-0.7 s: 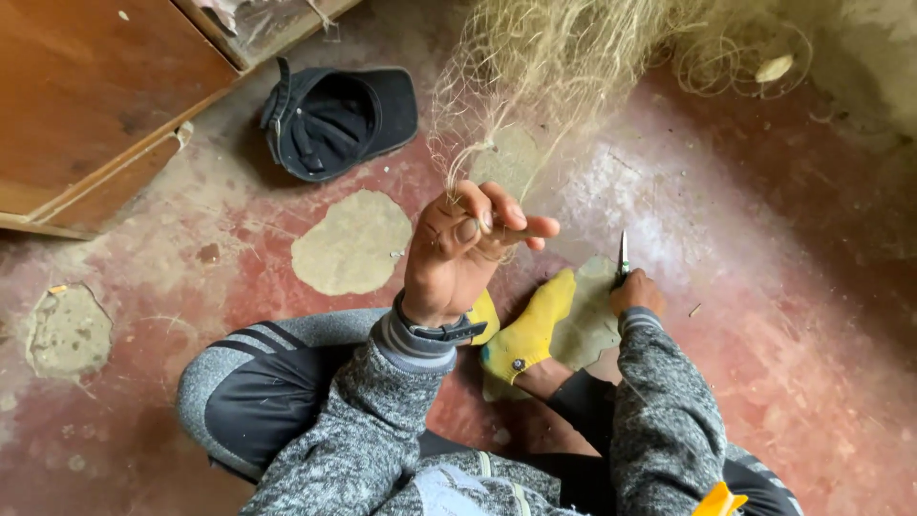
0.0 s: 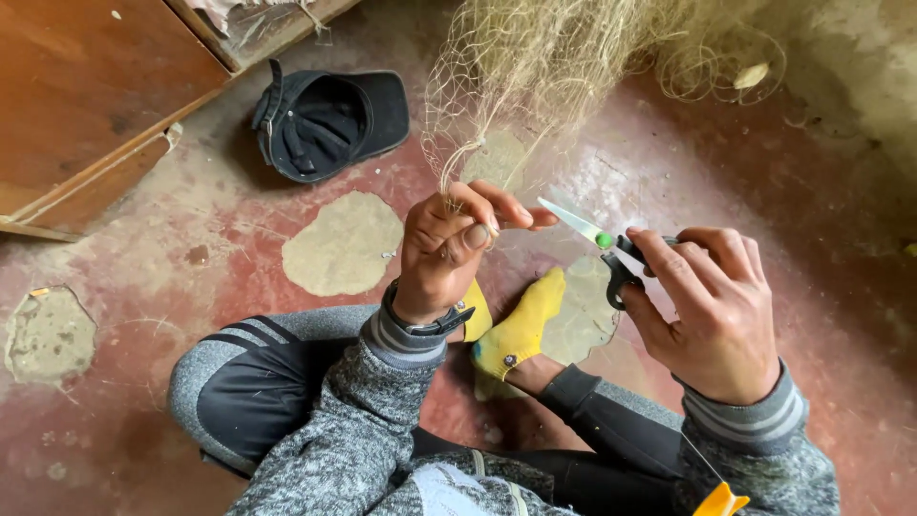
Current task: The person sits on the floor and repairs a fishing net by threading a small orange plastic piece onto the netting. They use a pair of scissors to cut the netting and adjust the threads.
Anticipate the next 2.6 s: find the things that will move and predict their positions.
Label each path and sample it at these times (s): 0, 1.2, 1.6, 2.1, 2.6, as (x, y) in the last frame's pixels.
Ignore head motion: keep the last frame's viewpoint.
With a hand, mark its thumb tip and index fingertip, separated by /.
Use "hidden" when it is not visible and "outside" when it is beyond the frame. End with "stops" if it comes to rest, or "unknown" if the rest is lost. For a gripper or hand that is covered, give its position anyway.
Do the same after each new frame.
black-handled scissors with green pivot: (605, 241) (612, 262) (619, 266) stops
pale fishing net: (527, 72) (549, 74) (561, 77) stops
left hand: (484, 232)/(493, 231) (491, 241)/(498, 241) (499, 258)/(506, 260) stops
right hand: (628, 274)/(634, 238) (645, 297)/(653, 257) (654, 301)/(663, 268) (662, 304)/(670, 274) (652, 302)/(663, 269)

